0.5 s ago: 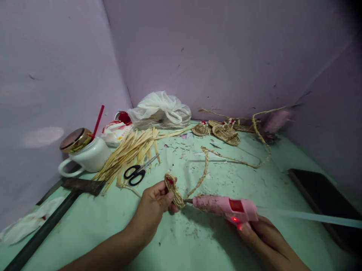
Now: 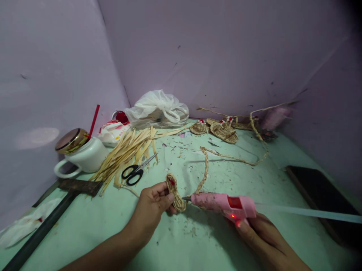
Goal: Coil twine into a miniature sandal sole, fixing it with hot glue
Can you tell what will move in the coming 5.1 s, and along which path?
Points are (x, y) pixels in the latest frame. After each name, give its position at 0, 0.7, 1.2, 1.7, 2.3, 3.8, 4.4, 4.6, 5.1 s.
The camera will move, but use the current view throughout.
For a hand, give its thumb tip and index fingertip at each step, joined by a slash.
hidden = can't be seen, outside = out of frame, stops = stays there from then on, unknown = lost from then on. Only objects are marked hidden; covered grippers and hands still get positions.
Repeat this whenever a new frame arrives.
pink hot glue gun: (229, 206) (230, 207) (231, 205) (232, 205) (235, 204) (237, 202) (258, 196) (249, 198) (232, 202)
coiled braided twine sole: (175, 193) (175, 193) (180, 198) (181, 198) (182, 201) (185, 205) (179, 196) (179, 196) (181, 199)
left hand: (181, 194)/(181, 194) (181, 193)/(180, 192) (184, 197)/(177, 192) (184, 198)/(178, 193) (186, 201)/(181, 196) (190, 206)/(182, 202) (183, 195)/(177, 194) (184, 197)/(179, 196) (187, 200)/(182, 198)
right hand: (235, 219)/(223, 210) (235, 219)/(228, 227) (235, 217)/(231, 231) (235, 217)/(229, 228) (238, 217)/(225, 215) (239, 214)/(236, 230) (263, 209)/(243, 216) (250, 212)/(232, 216) (236, 215)/(221, 216)

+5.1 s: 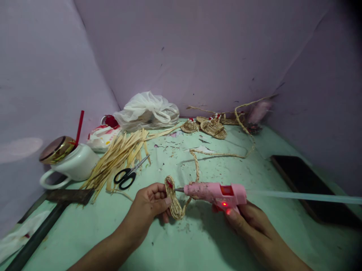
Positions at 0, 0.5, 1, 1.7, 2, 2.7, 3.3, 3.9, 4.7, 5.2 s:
pink hot glue gun: (222, 196) (254, 169) (228, 172) stops
coiled braided twine sole: (173, 198) (166, 191) (168, 198) (178, 216) (177, 225) (170, 211) (172, 212) (174, 218) (175, 213) (179, 213)
left hand: (178, 199)/(174, 197) (170, 191)/(166, 191) (171, 198)/(168, 199) (180, 213)/(181, 214) (179, 219)/(185, 224) (172, 205)/(174, 203) (174, 206)/(172, 205) (176, 212)/(175, 212) (175, 215)/(179, 208) (172, 223)/(177, 214)
right hand: (224, 207)/(212, 210) (253, 182)/(246, 197) (226, 178)/(227, 175) (191, 221)/(188, 199) (192, 223)/(188, 208) (196, 245)/(191, 232) (196, 221)/(194, 220) (190, 220)/(194, 227) (189, 218)/(182, 199) (188, 218)/(184, 196)

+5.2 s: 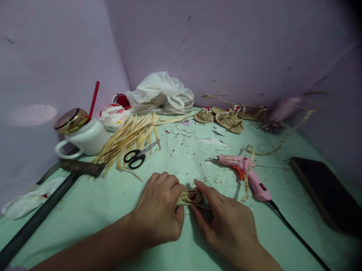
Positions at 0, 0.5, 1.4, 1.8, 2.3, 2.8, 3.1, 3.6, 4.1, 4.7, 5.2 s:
right hand: (196, 204)/(194, 183) (196, 202)/(194, 182) (207, 210)/(203, 220) (212, 203)/(211, 216) (210, 196)/(208, 203) (205, 210)/(194, 210) (199, 203)/(193, 197) (196, 204)/(188, 200) (191, 204)/(185, 203) (193, 204)/(188, 204) (201, 203)/(192, 200)

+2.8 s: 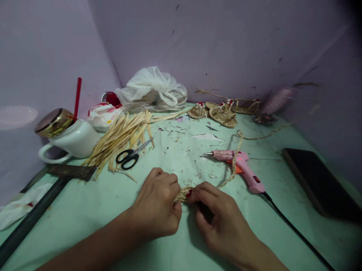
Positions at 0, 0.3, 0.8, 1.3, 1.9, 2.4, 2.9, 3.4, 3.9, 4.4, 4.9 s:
coiled braided twine sole: (184, 195) (184, 195) (183, 193) (176, 197) (179, 195) (184, 194) (183, 195) (182, 193) (182, 194) (183, 192) (187, 194)
left hand: (176, 201)/(178, 203) (177, 201)/(178, 204) (177, 202)/(178, 204) (169, 207)/(175, 200) (177, 201)/(180, 198) stops
right hand: (201, 207)/(189, 208) (194, 201)/(188, 194) (191, 201)/(183, 198) (186, 202)/(181, 201) (188, 202)/(183, 202) (196, 201)/(187, 198) (196, 203)/(185, 204) (189, 200)/(184, 202) (189, 201)/(184, 202) (189, 202)/(185, 203) (199, 207)/(201, 199)

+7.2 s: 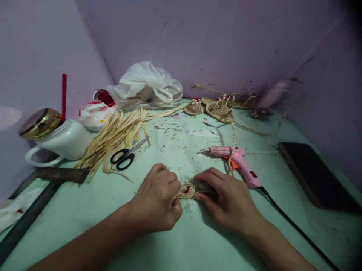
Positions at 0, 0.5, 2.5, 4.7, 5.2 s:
coiled braided twine sole: (185, 191) (185, 192) hidden (164, 165) (165, 165)
right hand: (196, 193)/(193, 184) (197, 196)/(188, 191) unknown

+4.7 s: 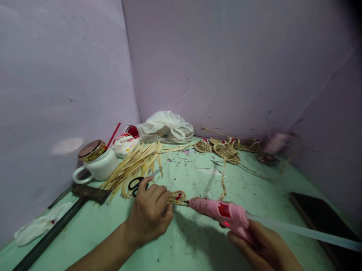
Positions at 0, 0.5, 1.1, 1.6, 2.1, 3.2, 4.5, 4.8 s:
pink hot glue gun: hidden hidden (228, 208) (228, 208) (228, 206) (232, 206) (237, 196) (237, 196)
coiled braided twine sole: (176, 198) (177, 198) (178, 201) (180, 203) (182, 206) (184, 208) (185, 225) (187, 229)
left hand: (169, 202)/(174, 199) (170, 202)/(174, 199) (171, 204)/(175, 201) (172, 205)/(178, 201) (174, 207)/(180, 203) (175, 208)/(181, 204) (177, 227)/(183, 225) (177, 231)/(182, 231)

